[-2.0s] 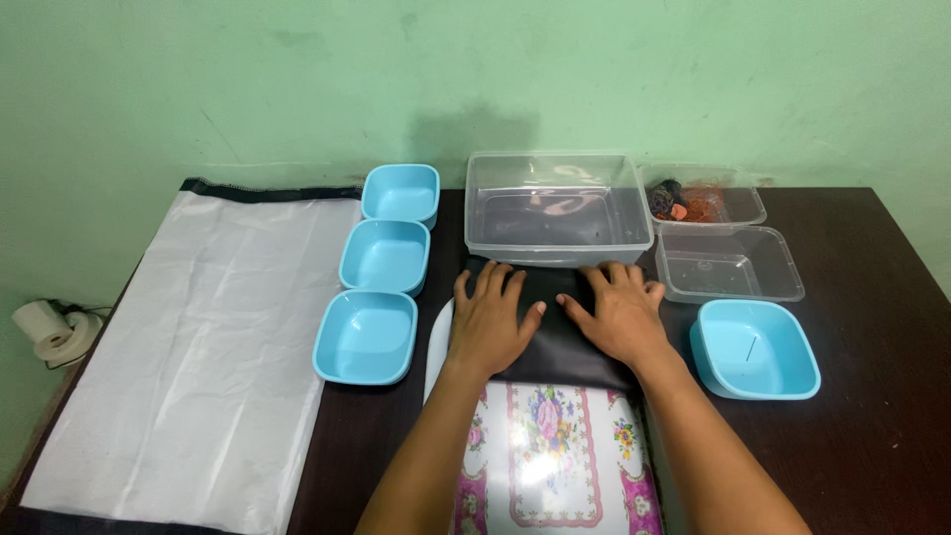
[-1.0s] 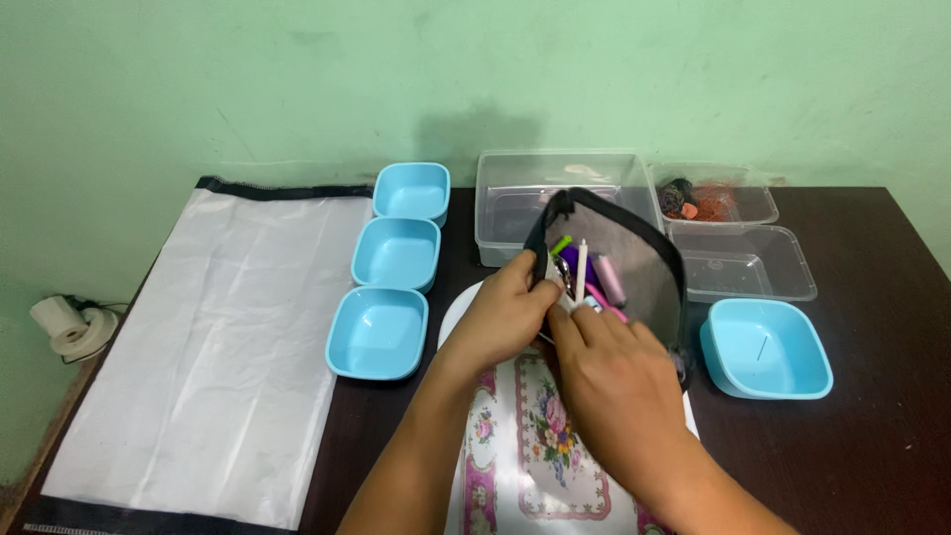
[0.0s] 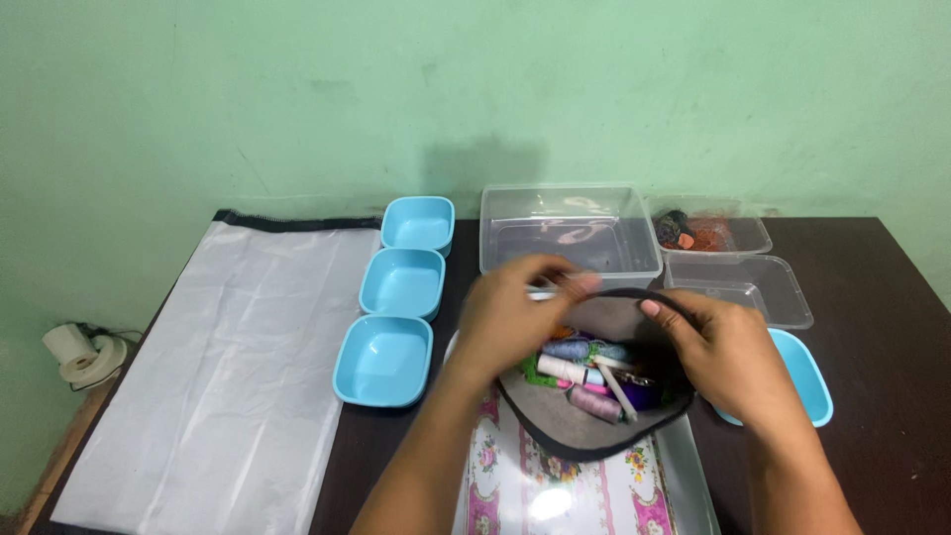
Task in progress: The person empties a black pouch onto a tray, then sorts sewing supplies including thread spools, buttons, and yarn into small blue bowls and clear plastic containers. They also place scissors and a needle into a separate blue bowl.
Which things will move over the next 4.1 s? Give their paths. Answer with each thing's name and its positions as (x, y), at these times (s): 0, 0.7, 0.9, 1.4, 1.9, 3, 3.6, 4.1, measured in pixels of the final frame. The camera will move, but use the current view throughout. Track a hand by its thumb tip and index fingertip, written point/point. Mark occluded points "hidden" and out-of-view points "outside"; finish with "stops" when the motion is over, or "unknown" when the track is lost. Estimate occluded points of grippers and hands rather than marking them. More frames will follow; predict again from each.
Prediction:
black zip pouch: (594, 372) (591, 354) (583, 344) (570, 342) (571, 351) (602, 362) (565, 347) (572, 343)
left hand: (588, 285)/(566, 275) (491, 286)/(537, 310) (487, 297)/(520, 315) (481, 311)/(503, 322) (483, 305)/(487, 298) (473, 305)/(500, 294) (461, 288)/(495, 283) (450, 287)/(483, 287)
right hand: (647, 307)/(655, 302) (650, 315)/(648, 294) (666, 327)/(655, 303) (662, 316)/(666, 309) (675, 334)/(679, 307) (814, 328)/(700, 306) (708, 301)/(640, 308) (729, 305)/(700, 301)

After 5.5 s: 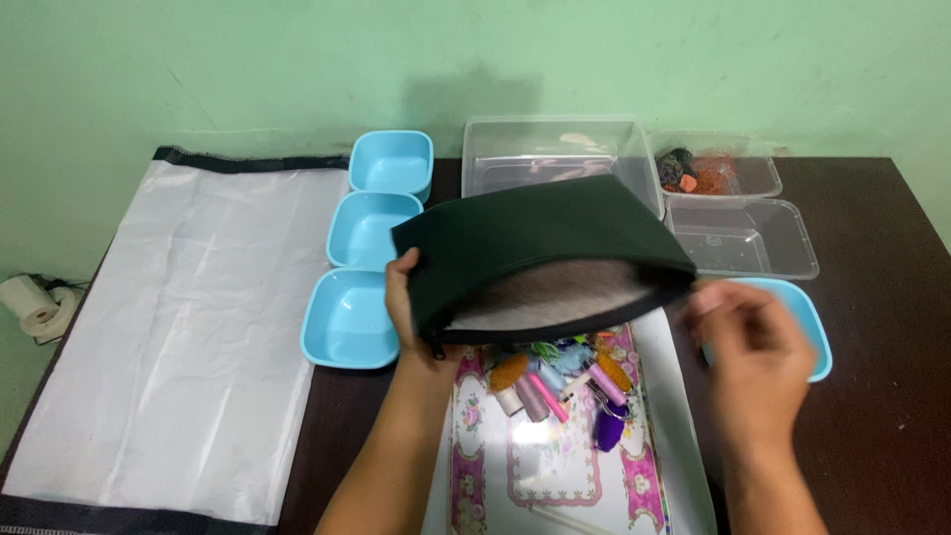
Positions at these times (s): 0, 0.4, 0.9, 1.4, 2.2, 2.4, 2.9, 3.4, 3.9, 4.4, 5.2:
black zip pouch: (542, 265) (647, 325) (779, 384) (896, 474) (837, 453) stops
brown crochet hook: hidden hidden hidden (637, 319) (637, 319) hidden hidden hidden hidden (578, 340) (524, 336)
pink yarn ball: hidden hidden (501, 315) (501, 315) (501, 315) (501, 315) (503, 310) (507, 342) (510, 354) (495, 360) (495, 360)
purple and green yarn tangle: hidden hidden hidden (579, 333) (579, 333) (571, 334) (550, 336) (527, 379) (530, 392) stops
left hand: (412, 252)/(447, 232) (516, 283)/(540, 253) (651, 313)/(642, 289) (779, 401)/(759, 385) (729, 373)/(716, 350) (641, 322)/(632, 298) (515, 315)/(497, 285) (528, 335)/(527, 319) (543, 343)/(543, 315) (527, 349)/(527, 342) (500, 324)/(504, 304)
right hand: (702, 293)/(695, 296) (758, 307)/(781, 258) (912, 346)/(905, 304) outside (930, 399)/(946, 377) (797, 343)/(806, 319) (558, 327)/(570, 284) (551, 354)/(538, 342) (555, 349)/(536, 334) (579, 358)/(575, 334) (557, 346)/(550, 334)

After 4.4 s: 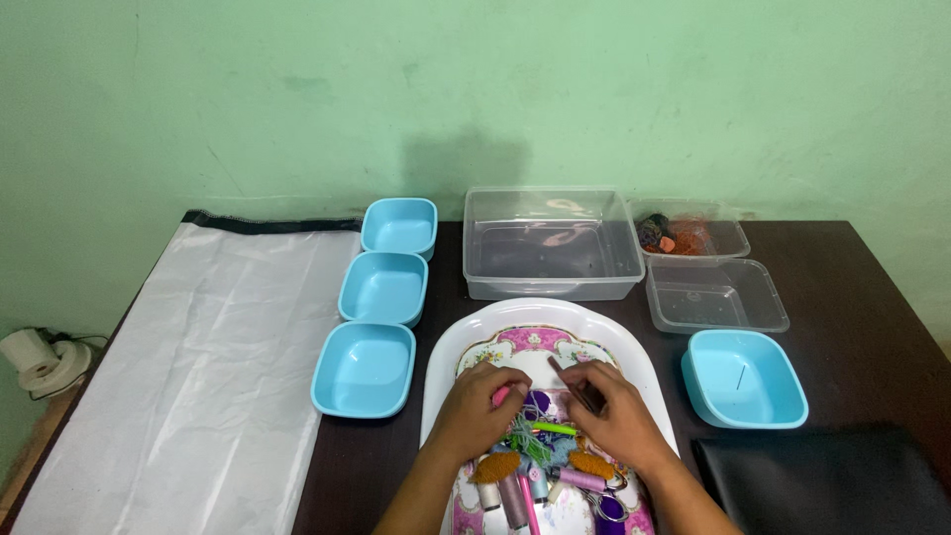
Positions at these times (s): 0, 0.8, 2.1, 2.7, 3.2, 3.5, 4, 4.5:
brown crochet hook: (571, 382) (520, 378) (492, 341) stops
lime green crochet hook: (551, 428) (551, 428) (551, 428) (551, 429) (583, 382) (537, 351) (501, 350) (492, 340)
left hand: (523, 391)/(523, 385) (497, 367)/(501, 349) (475, 348)/(472, 342) (530, 398)/(528, 376) (508, 375)/(526, 397) (486, 350)/(488, 339) (493, 363)/(490, 351) (486, 360)/(487, 349)
right hand: (573, 399)/(568, 377) (551, 388)/(544, 377) (527, 372)/(525, 357) (567, 445)/(564, 431) (602, 384)/(589, 372) (557, 358)/(552, 342) (521, 355)/(518, 336) (561, 389)/(549, 380)

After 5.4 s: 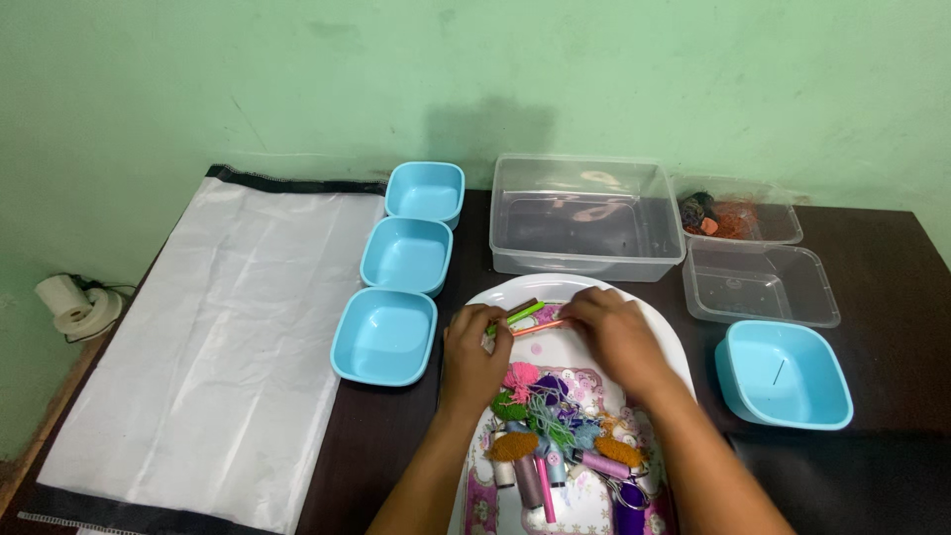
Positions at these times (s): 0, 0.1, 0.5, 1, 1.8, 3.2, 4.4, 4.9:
orange crochet hook: (536, 328) (531, 329) (524, 325) (522, 320) (521, 323) stops
pink yarn ball: (522, 377) (522, 377) (522, 377) (522, 377) (522, 377) (590, 305) stops
purple and green yarn tangle: (548, 409) (548, 409) (548, 409) (548, 409) (548, 409) (548, 409) (639, 315) (621, 328)
left hand: (503, 325)/(502, 312) (510, 333)/(508, 318) (513, 336)/(508, 323) (518, 338)/(507, 320) (508, 335)/(505, 316) (543, 359)/(547, 353) (544, 366)/(548, 348) (546, 366)/(548, 348)
right hand: (570, 326)/(564, 313) (551, 326)/(546, 313) (544, 322)/(534, 305) (534, 326)/(534, 307) (530, 327)/(524, 300) (597, 317)/(606, 304) (624, 327)/(643, 301) (614, 335)/(631, 307)

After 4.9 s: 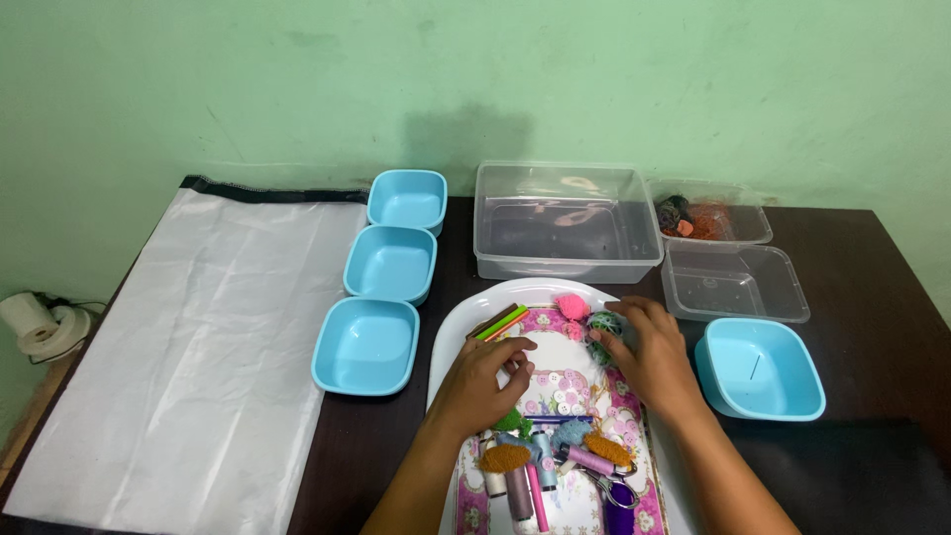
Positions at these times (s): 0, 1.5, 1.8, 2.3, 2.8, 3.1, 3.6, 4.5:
lilac pink thread spool: (591, 461) (613, 304) (622, 294) (603, 296) (522, 315) (496, 296) (442, 234) (403, 176)
light blue yarn bundle: (571, 434) (592, 302) stops
left hand: (532, 370)/(534, 351) (530, 372)/(532, 358) (530, 372)/(533, 357) (529, 366)/(531, 352) (527, 336)/(516, 296) (491, 308)/(492, 284) (451, 247)/(449, 230) (401, 174)/(407, 174)
right hand: (597, 336)/(613, 308) (600, 312)/(613, 291) (610, 299)/(618, 291) (606, 313)/(617, 301) (547, 316)/(540, 311) (524, 306)/(519, 294) (475, 253)/(470, 234) (409, 182)/(409, 171)

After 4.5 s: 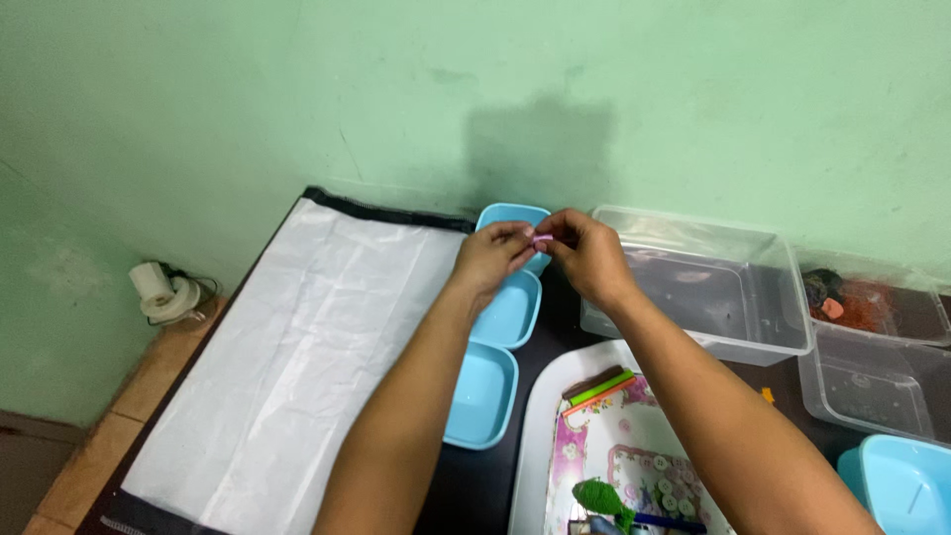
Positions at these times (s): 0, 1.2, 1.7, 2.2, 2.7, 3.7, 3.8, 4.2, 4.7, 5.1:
dark blue crochet hook: (669, 522) (669, 522) (669, 522) (669, 522) (669, 522) (669, 522) outside (676, 508) (611, 418) (620, 421)
lilac pink thread spool: (542, 239) hidden hidden hidden (544, 267) stops
left hand: (527, 227)/(531, 226) (493, 220)/(494, 223) (490, 225)/(493, 228) (556, 264)/(556, 258) (682, 391)/(684, 377) (655, 506)/(649, 493) (647, 527)/(641, 515) (607, 494)/(604, 481) (600, 429)/(594, 419) (601, 453)/(591, 448)
right hand: (541, 240)/(541, 229) (522, 235)/(516, 236) (522, 247)/(510, 233) (567, 284)/(566, 270) (695, 413)/(696, 386) outside/(703, 530) outside outside/(706, 511) (622, 430)/(617, 408) (642, 469)/(635, 454)

